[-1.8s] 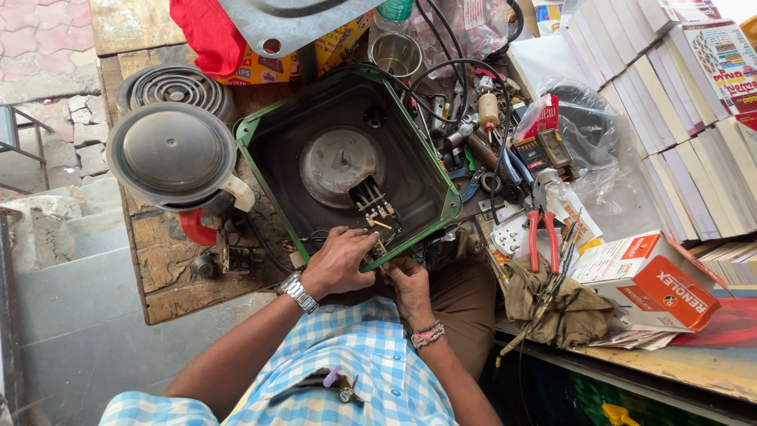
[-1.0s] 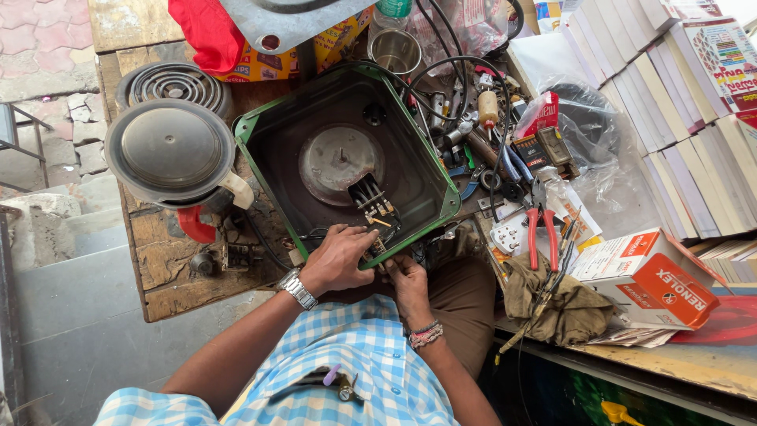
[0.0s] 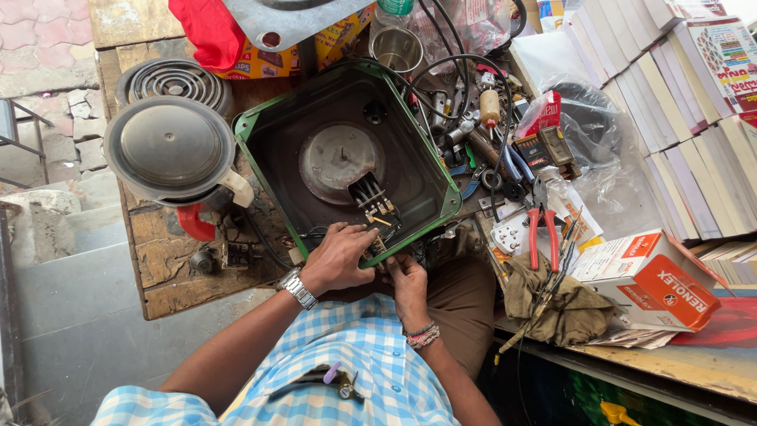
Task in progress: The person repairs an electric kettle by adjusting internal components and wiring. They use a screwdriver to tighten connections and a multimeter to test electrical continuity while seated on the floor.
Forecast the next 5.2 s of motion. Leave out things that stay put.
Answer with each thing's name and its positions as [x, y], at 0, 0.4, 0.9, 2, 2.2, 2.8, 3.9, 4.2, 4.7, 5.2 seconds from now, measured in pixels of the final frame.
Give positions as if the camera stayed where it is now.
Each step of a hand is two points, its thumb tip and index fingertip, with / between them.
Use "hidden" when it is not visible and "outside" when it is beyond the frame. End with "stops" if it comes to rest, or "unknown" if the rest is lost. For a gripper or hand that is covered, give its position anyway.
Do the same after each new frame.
green square stove housing: [347, 162] [347, 162] [346, 163] [328, 160] stops
left hand: [368, 272]/[373, 228] [369, 273]/[374, 227] [368, 272]/[373, 229] [351, 273]/[358, 229] stops
right hand: [389, 255]/[384, 255] [388, 257]/[385, 257] [385, 261]/[386, 255] [368, 264]/[366, 263] [368, 265]/[366, 263] [367, 265]/[367, 263] [372, 260]/[363, 264] [367, 267]/[362, 267] [367, 266]/[368, 261] [367, 266]/[372, 261]

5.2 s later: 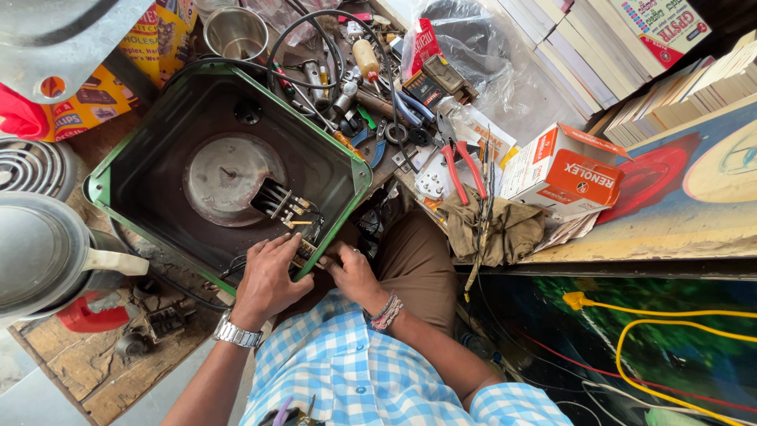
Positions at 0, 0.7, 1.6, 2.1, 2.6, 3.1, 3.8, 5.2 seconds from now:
green square stove housing: [228, 178] [232, 174] [237, 175] [239, 175] [250, 170] [223, 149] [201, 151] [218, 183]
left hand: [308, 278]/[296, 233] [311, 275]/[299, 229] [315, 271]/[304, 227] [316, 270]/[306, 226] [323, 264]/[311, 221] [299, 240]/[287, 195] [286, 229]/[268, 189] [269, 212]/[261, 198]
right hand: [322, 259]/[325, 251] [325, 256]/[324, 252] [327, 252]/[327, 250] [327, 250]/[336, 251] [333, 242]/[329, 228] [310, 219]/[304, 208] [361, 142]/[360, 136] [286, 227]/[301, 220]

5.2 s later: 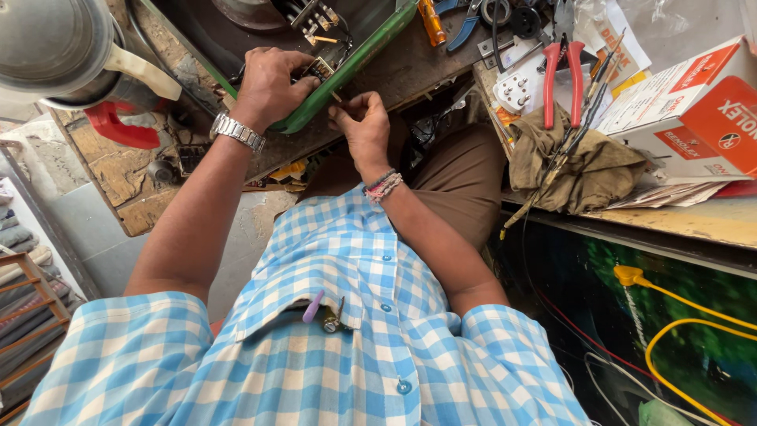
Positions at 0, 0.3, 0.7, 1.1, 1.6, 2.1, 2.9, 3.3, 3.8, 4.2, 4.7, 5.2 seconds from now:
green square stove housing: [270, 30] [271, 29] [269, 31] [265, 28] [264, 27] [263, 28] [266, 31] [266, 28] [261, 27] [260, 29] [261, 28] [254, 26]
left hand: [317, 81]/[312, 62] [319, 82]/[313, 63] [310, 86]/[310, 58] [302, 90]/[304, 58] [298, 90]/[300, 60] [291, 85]/[308, 51] [289, 89]/[314, 65] [301, 90]/[311, 61] [303, 69]/[308, 45] [292, 92]/[313, 55] stops
right hand: [331, 103]/[348, 100] [330, 99]/[350, 100] [329, 103]/[348, 102] [323, 101]/[343, 102] [319, 101]/[339, 102] [319, 102]/[337, 100] [318, 104]/[329, 91] [317, 103]/[330, 89] [322, 102]/[328, 88] [319, 104]/[323, 93] [318, 103]/[325, 92] [312, 98]/[327, 92]

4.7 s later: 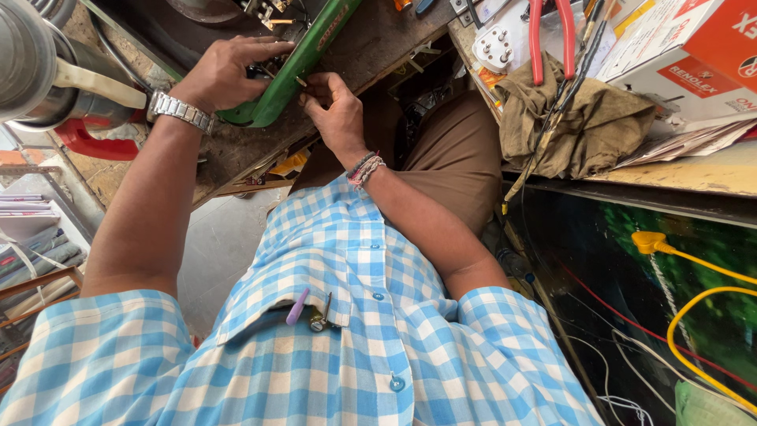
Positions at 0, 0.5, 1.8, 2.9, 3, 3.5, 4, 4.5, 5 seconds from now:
green square stove housing: [231, 21] [223, 20] [244, 24] outside outside stops
left hand: [274, 85]/[291, 43] [273, 85]/[287, 44] [291, 90]/[306, 49] [308, 91]/[324, 48] [311, 91]/[326, 46] [316, 89]/[330, 45] stops
right hand: [301, 91]/[307, 79] [294, 87]/[309, 79] [305, 86]/[330, 75] [319, 81]/[343, 72] [322, 82]/[344, 72] [324, 77]/[344, 69] stops

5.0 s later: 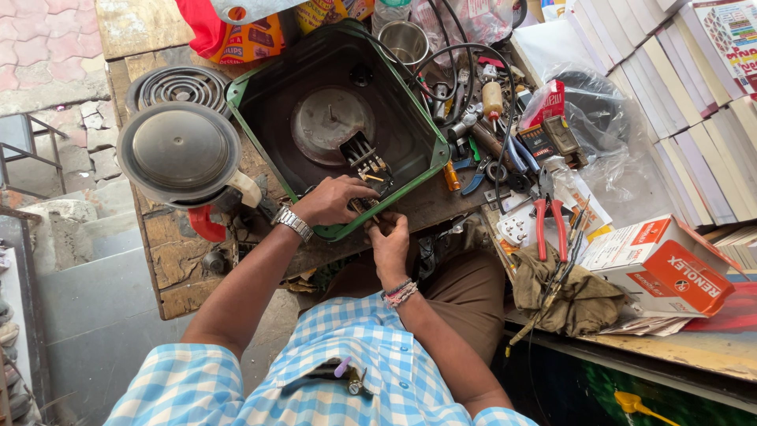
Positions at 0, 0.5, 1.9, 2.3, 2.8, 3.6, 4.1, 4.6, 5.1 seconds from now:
green square stove housing: [337, 128] [336, 127] [322, 126] [321, 126] [329, 153] stops
orange-handled screwdriver: [450, 170] [450, 170] [450, 170] [450, 170] [453, 164] [417, 269] stops
left hand: [358, 221]/[379, 193] [359, 221]/[379, 192] [347, 223]/[367, 196] [341, 221]/[368, 195] [365, 203]/[355, 169] [375, 227]/[360, 194] stops
right hand: [368, 217]/[380, 210] [368, 215]/[381, 211] [356, 223]/[369, 216] [427, 195]/[433, 188] [455, 166]/[463, 153] [421, 293]/[431, 279] [420, 292]/[427, 277] [425, 289]/[431, 274] [431, 284]/[421, 280]

